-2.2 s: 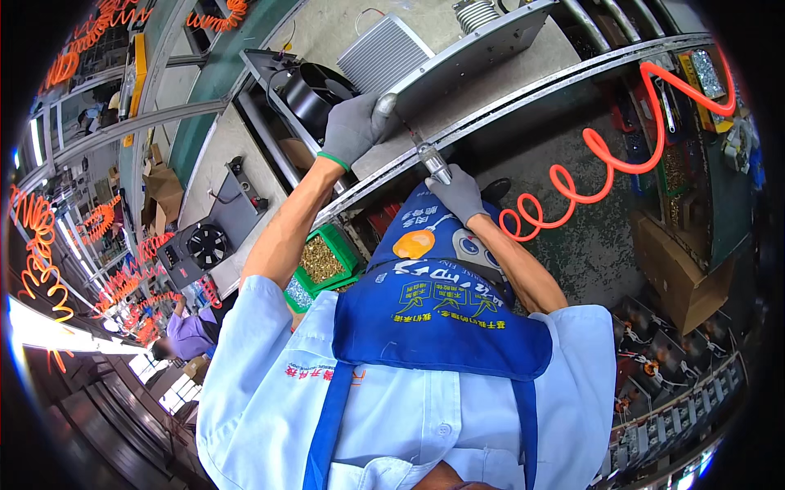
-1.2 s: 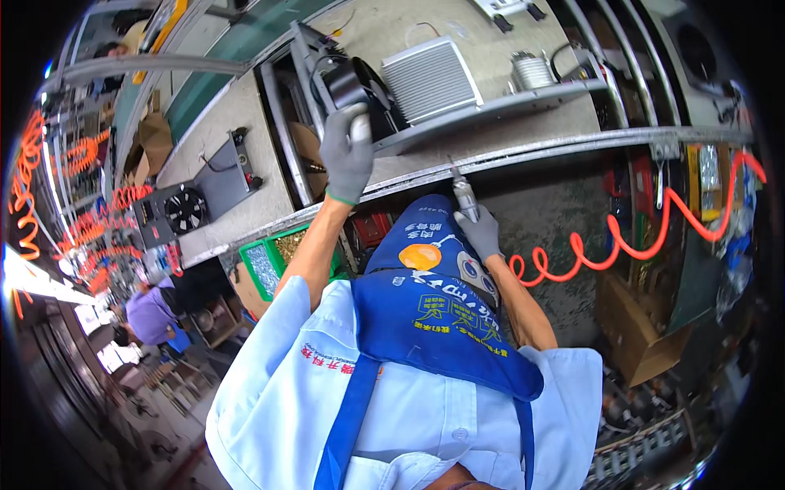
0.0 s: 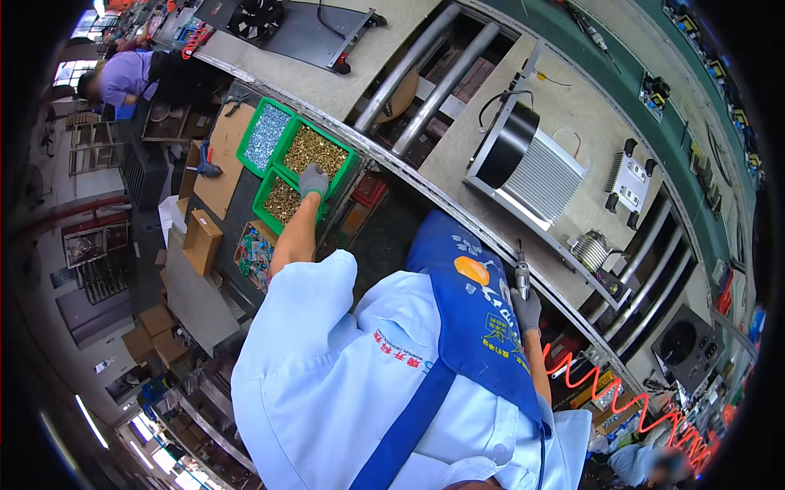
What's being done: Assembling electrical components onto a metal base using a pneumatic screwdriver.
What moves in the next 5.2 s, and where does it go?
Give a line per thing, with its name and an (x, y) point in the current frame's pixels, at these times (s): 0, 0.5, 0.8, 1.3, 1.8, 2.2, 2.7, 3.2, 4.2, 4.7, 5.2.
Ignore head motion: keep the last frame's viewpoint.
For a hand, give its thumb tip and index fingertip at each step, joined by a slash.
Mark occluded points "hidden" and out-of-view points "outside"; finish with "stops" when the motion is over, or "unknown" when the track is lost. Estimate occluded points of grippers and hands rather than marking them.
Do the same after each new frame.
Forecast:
silver pneumatic screwdriver: (522, 274) (523, 275) (481, 258) (423, 257) (380, 243) (396, 239) (441, 241) (527, 265) (614, 243) (640, 232) (637, 223)
small green circuit board with red wire: hidden hidden hidden hidden hidden hidden (235, 247) (430, 174) (625, 166) (615, 210) (613, 219)
brass screw: hidden hidden (398, 211) (380, 226) (340, 206) (359, 199) (405, 191) (480, 211) (601, 184) (628, 190) (620, 192)
left hand: (324, 173)/(320, 172) (337, 167)/(339, 160) (390, 208)/(398, 207) (368, 218)/(378, 219) (326, 235)/(332, 227) (279, 245)/(275, 245) (241, 247)/(244, 246) (439, 195)/(449, 167) (631, 181)/(627, 176) (613, 217)/(608, 200) (606, 225)/(602, 211)
right hand: (515, 289)/(521, 295) (514, 292)/(521, 295) (478, 285)/(488, 274) (427, 285)/(439, 269) (387, 275)/(396, 270) (401, 268)/(409, 265) (442, 272)/(450, 268) (529, 303)/(535, 276) (611, 270)/(611, 260) (638, 250)/(643, 253) (638, 241)/(646, 236)

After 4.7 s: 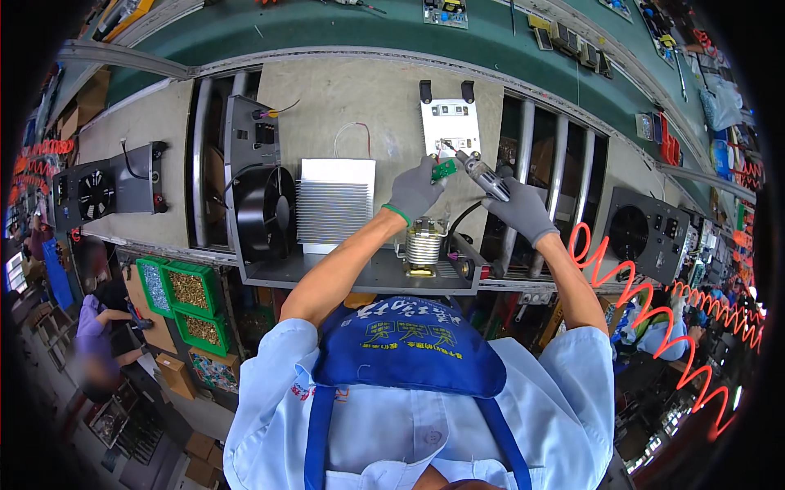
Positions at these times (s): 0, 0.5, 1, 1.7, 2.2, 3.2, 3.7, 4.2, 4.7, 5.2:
silver pneumatic screwdriver: (485, 178) (480, 166) (464, 150) (448, 143) (402, 221) (291, 330) (273, 322) (314, 301) (375, 283) (438, 250)
small green circuit board with red wire: (444, 169) (457, 172) (463, 174) (463, 174) hidden hidden hidden hidden hidden hidden
small green circuit board with red wire: hidden hidden hidden hidden hidden hidden hidden (194, 354) (243, 280) (339, 233)
brass screw: hidden hidden hidden hidden hidden (250, 334) (240, 315) (258, 284) (299, 249) (377, 197)
left hand: (444, 180)/(431, 164) (452, 184)/(442, 171) (451, 184)/(447, 178) (449, 182)/(449, 177) (327, 188)/(337, 178) (241, 337)/(251, 330) (226, 353)/(221, 353) (199, 361)/(197, 357) (230, 294)/(225, 286) (314, 245)/(314, 232)
right hand: (488, 202)/(504, 195) (489, 186)/(501, 172) (482, 163)/(484, 155) (463, 158)/(457, 151) (419, 251)/(431, 224) (316, 350)/(317, 334) (293, 342)/(289, 324) (337, 328)/(336, 306) (393, 321)/(399, 289) (441, 291)/(451, 257)

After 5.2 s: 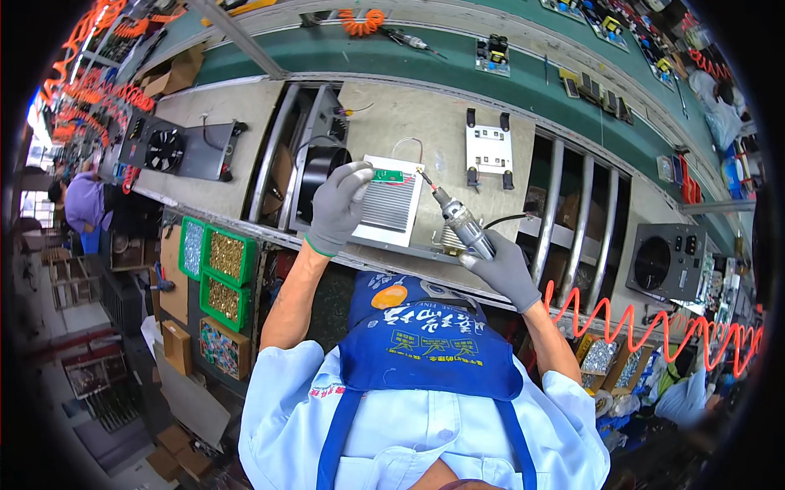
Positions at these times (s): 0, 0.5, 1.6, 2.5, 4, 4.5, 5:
silver pneumatic screwdriver: (465, 225) (512, 160) (481, 131) (481, 150) (326, 259) (327, 268) (314, 275)
small green circuit board with red wire: (388, 176) (480, 168) (494, 170) hidden hidden hidden hidden
brass screw: (421, 171) (480, 134) hidden hidden hidden hidden hidden
left hand: (366, 182)/(369, 170) (479, 171)/(481, 165) (487, 164)/(488, 167) (400, 202)/(406, 194) (253, 263)/(250, 253) (249, 297)/(244, 290) (247, 296)/(244, 292)
right hand: (465, 260)/(476, 238) (515, 179)/(529, 176) (497, 129)/(502, 128) (483, 172)/(497, 163) (333, 290)/(339, 282) (331, 297)/(337, 287) (317, 301)/(327, 295)

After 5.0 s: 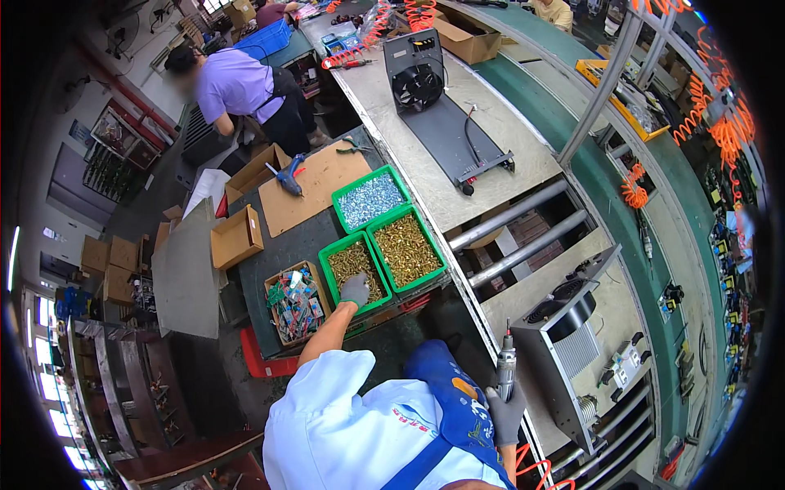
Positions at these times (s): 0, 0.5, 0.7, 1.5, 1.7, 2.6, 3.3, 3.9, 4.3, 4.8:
silver pneumatic screwdriver: (507, 370) (511, 397) (504, 413) (487, 452) (484, 444) (484, 403) (487, 341) (488, 369) (488, 392) (503, 421)
brass screw: hidden hidden hidden hidden (513, 409) (497, 355) (492, 290) (508, 324) (518, 348) (539, 387)
left hand: (368, 287)/(367, 280) (366, 283)/(365, 279) (372, 271)/(369, 266) (519, 372)/(518, 374) (516, 398)/(517, 402) (492, 351)/(491, 354) (371, 219)/(372, 219) (368, 217)/(366, 216) (367, 197)/(363, 194) (509, 368)/(508, 364)
right hand: (491, 391)/(499, 391) (493, 415)/(501, 414) (486, 427)/(494, 427) (464, 459)/(470, 459) (462, 455)/(470, 454) (468, 418)/(477, 417) (469, 363)/(480, 360) (467, 380)/(478, 381) (466, 403)/(474, 407) (482, 428)/(486, 431)

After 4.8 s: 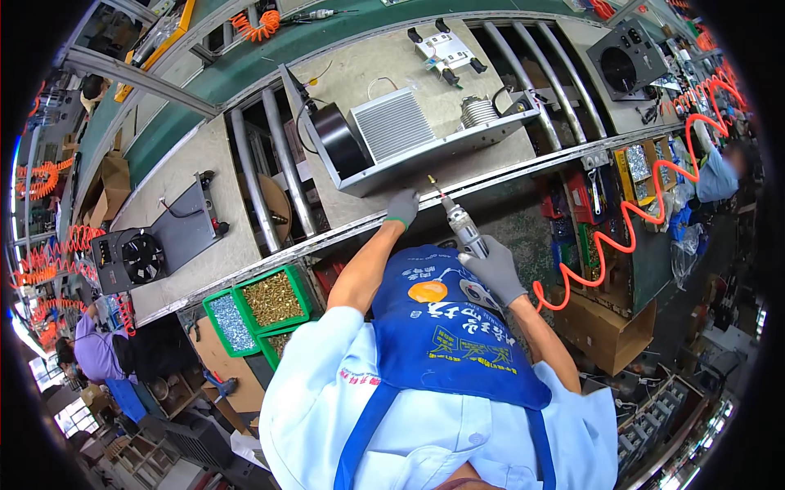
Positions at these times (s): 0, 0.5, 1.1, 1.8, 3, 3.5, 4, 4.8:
silver pneumatic screwdriver: (464, 228) (445, 222) (429, 233) (405, 265) (419, 245) (422, 250) stops
white heatsink plate with black feet: (445, 50) (445, 50) (445, 50) (449, 64) (378, 106) (396, 129) (397, 128) (401, 136)
small green circuit board with red wire: hidden hidden (426, 50) (431, 78) (344, 127) (380, 156) (378, 152) (383, 159)
brass screw: (430, 179) (402, 175) (397, 189) hidden hidden hidden hidden hidden
left hand: (418, 195)/(415, 194) (391, 206)/(391, 202) (334, 95)/(338, 89) (452, 34)/(451, 32) (396, 43)/(395, 43) (413, 67)/(409, 66) (413, 67)/(409, 71) (415, 75)/(407, 75)
right hand: (466, 256)/(474, 247) (447, 247)/(455, 237) (428, 259)/(437, 251) (393, 281)/(418, 274) (407, 269)/(421, 264) (410, 271)/(425, 265) (410, 271)/(425, 266) (414, 274)/(431, 266)

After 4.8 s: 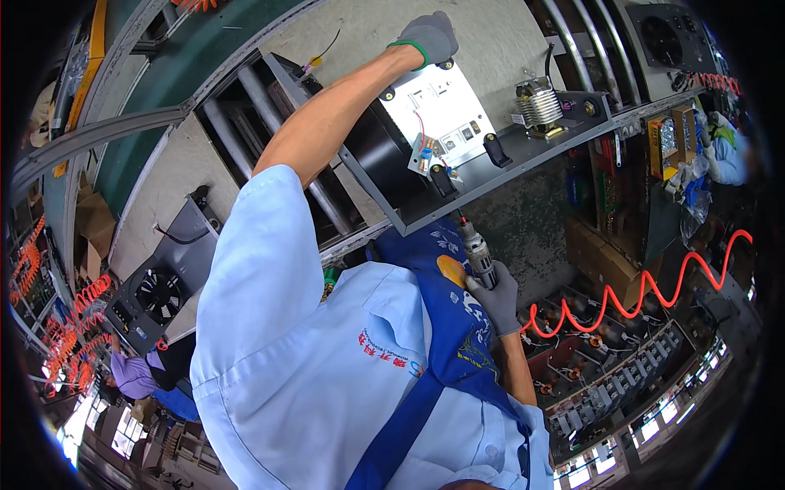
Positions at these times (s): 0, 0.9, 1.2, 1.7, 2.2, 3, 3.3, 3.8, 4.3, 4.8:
silver pneumatic screwdriver: (477, 255) (478, 251) (474, 246) (467, 236) (463, 239) (467, 241) (495, 266) (530, 257) (533, 257) (535, 249)
left hand: (450, 35)/(436, 32) (455, 47)/(443, 38) (457, 44)/(449, 34) (444, 175)/(441, 168) (445, 191)/(431, 179) (466, 197)/(459, 177) (479, 164)/(477, 161) (518, 200)/(518, 199) (516, 209)/(520, 210) (524, 209)/(512, 206)
right hand: (470, 281)/(483, 268) (471, 274)/(485, 263) (467, 267)/(478, 258) (461, 262)/(471, 252) (458, 263)/(467, 254) (463, 266)/(475, 252) (487, 287)/(497, 281) (521, 281)/(526, 275) (530, 282)/(530, 272) (529, 271)/(532, 261)

